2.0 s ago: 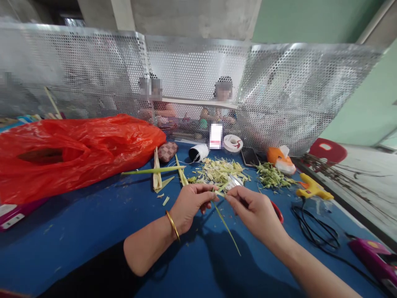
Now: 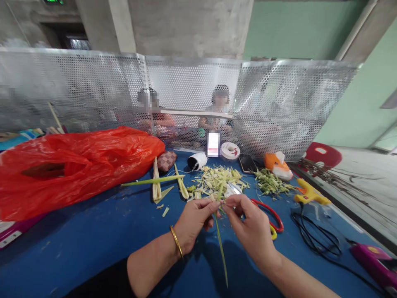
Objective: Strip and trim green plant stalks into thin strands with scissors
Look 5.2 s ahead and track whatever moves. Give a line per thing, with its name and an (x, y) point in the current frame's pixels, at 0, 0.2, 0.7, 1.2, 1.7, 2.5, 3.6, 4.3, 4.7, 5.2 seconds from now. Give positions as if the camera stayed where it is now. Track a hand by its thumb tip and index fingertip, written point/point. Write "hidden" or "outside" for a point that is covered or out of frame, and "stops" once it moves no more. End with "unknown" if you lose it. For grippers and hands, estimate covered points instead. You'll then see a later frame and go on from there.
thin green leaf strip: (218, 205) (216, 206) (215, 207) (217, 210) (215, 209) (218, 209) (220, 210) (218, 211) (222, 213) (224, 216)
left hand: (222, 200)/(219, 216) (219, 197)/(220, 209) (219, 198)/(220, 205) (221, 201)/(221, 210) (218, 198)/(220, 206) (222, 200)/(219, 212) (224, 205)/(219, 214) (223, 201)/(224, 215) (225, 206)/(226, 215) (223, 203)/(223, 219)
right hand: (227, 205)/(227, 205) (228, 207)/(227, 208) (226, 205)/(221, 202) (221, 210)/(220, 208) (226, 204)/(222, 209) (224, 210)/(223, 205) (225, 205)/(224, 204) (221, 206)/(228, 207) (223, 197)/(226, 204) (230, 190)/(232, 200)

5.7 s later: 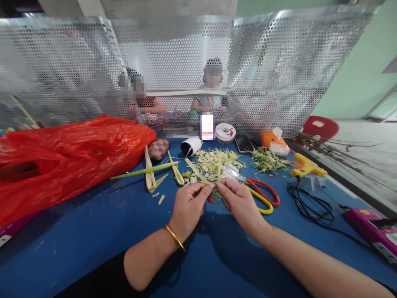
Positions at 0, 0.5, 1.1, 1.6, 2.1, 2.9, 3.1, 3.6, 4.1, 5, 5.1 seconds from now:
thin green leaf strip: (216, 191) (210, 186) (208, 190) (212, 191) (211, 189) (212, 188) (212, 187) (217, 191) (220, 196) (214, 173) (213, 175)
left hand: (213, 184)/(214, 201) (204, 177)/(207, 182) (201, 175)/(204, 181) (211, 184)/(212, 190) (208, 181)/(210, 190) (207, 178)/(204, 190) (209, 178)/(207, 190) (218, 189)/(215, 202) (224, 190)/(212, 208) (214, 170)/(217, 176) (215, 172)/(214, 185)
right hand: (215, 182)/(217, 194) (221, 179)/(216, 184) (212, 190)/(205, 189) (213, 188)/(216, 193) (222, 179)/(224, 187) (227, 179)/(229, 186) (227, 178)/(229, 185) (223, 183)/(224, 189) (227, 179)/(229, 185) (217, 159)/(220, 165) (215, 162)/(217, 166)

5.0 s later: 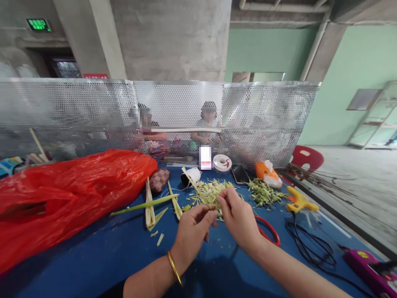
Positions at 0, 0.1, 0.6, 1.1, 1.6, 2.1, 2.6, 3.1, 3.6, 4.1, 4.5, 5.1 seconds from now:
thin green leaf strip: (216, 212) (216, 214) (214, 216) (214, 223) (214, 228) (221, 235) (225, 240) (223, 234) (208, 210) (210, 213) (213, 211) (215, 218)
left hand: (217, 210)/(219, 215) (218, 211)/(217, 225) (217, 211)/(216, 221) (218, 216)/(215, 223) (225, 239)/(216, 248) (229, 239)/(220, 258) (234, 242)/(226, 266) (225, 222)/(229, 240) (206, 201)/(214, 209) (206, 205)/(212, 211) (206, 202)/(213, 213) (215, 213)/(215, 223)
right hand: (219, 198)/(221, 204) (217, 201)/(219, 204) (212, 203)/(212, 208) (217, 210)/(216, 218) (208, 223)/(212, 229) (213, 213)/(221, 222) (213, 213)/(222, 222) (222, 197)/(219, 198) (216, 213)/(218, 219) (219, 220)/(223, 228) (219, 205)/(222, 212) (219, 210)/(221, 219)

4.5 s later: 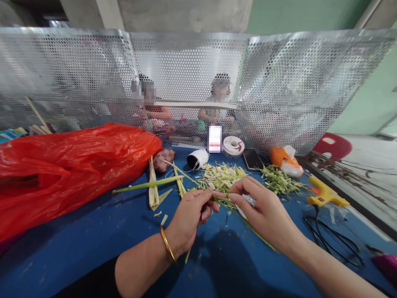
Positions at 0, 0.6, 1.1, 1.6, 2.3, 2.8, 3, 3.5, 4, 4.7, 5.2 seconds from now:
thin green leaf strip: (223, 199) (225, 207) (225, 208) (217, 197) (219, 199) (223, 205) (227, 211) (224, 213) (236, 222) (228, 199) (218, 202)
left hand: (216, 189)/(223, 202) (226, 201)/(225, 213) (228, 205)/(227, 214) (222, 195)/(221, 190) (223, 200)/(221, 196) (228, 204)/(227, 215) (229, 210)/(226, 218) (229, 221)/(225, 237) (242, 230)/(238, 244) (220, 191)/(228, 203) (222, 200)/(221, 204)
right hand: (231, 194)/(234, 201) (230, 198)/(233, 208) (232, 194)/(236, 205) (212, 217)/(216, 230) (207, 223)/(217, 242) (224, 194)/(224, 199) (224, 198)/(231, 205) (224, 208)/(222, 206) (227, 202)/(237, 211) (235, 191)/(242, 205) (221, 216)/(218, 226)

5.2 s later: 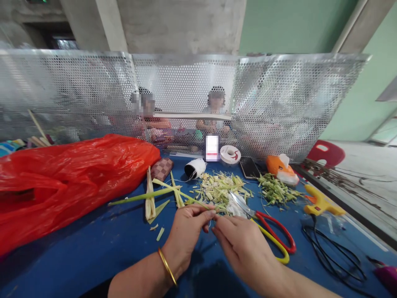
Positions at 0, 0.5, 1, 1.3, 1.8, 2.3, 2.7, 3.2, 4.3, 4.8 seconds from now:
thin green leaf strip: (215, 214) (218, 214) (217, 215) (215, 214) (215, 211) (215, 212) (214, 213) (220, 216) (221, 220) (215, 210)
left hand: (219, 213)/(218, 216) (222, 214)/(222, 215) (219, 219)/(220, 219) (216, 212)/(217, 210) (213, 199)/(216, 203) (217, 211)/(216, 209) (217, 210)/(214, 201) (224, 216)/(217, 210) (224, 221)/(221, 218) (210, 199)/(214, 201)
right hand: (218, 229)/(215, 240) (228, 206)/(219, 209) (223, 212)/(218, 217) (227, 214)/(221, 221) (223, 214)/(225, 222) (220, 219)/(226, 233) (219, 212)/(230, 230) (219, 210)/(222, 214) (221, 204)/(224, 212) (221, 201)/(225, 214)

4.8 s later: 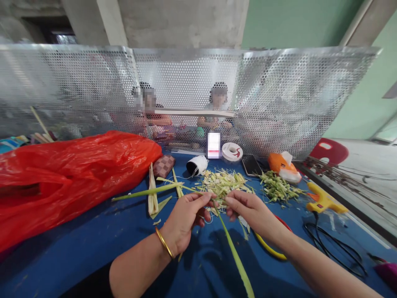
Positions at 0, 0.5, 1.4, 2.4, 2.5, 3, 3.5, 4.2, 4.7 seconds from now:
thin green leaf strip: (218, 205) (212, 210) (215, 208) (221, 226) (216, 221) (202, 211) (210, 213) (216, 210) (216, 206)
left hand: (213, 195)/(216, 197) (212, 201)/(212, 202) (213, 200)/(215, 204) (231, 229)/(227, 241) (225, 213)/(219, 223) (209, 193)/(212, 199) (217, 202)/(218, 208) (219, 201)/(220, 209) (218, 200)/(219, 204)
right hand: (224, 197)/(228, 209) (221, 214)/(232, 226) (219, 208)/(225, 225) (221, 217)/(220, 226) (217, 233)/(211, 239) (214, 242)/(202, 235) (206, 251)/(196, 240) (226, 207)/(226, 210) (226, 200)/(226, 204)

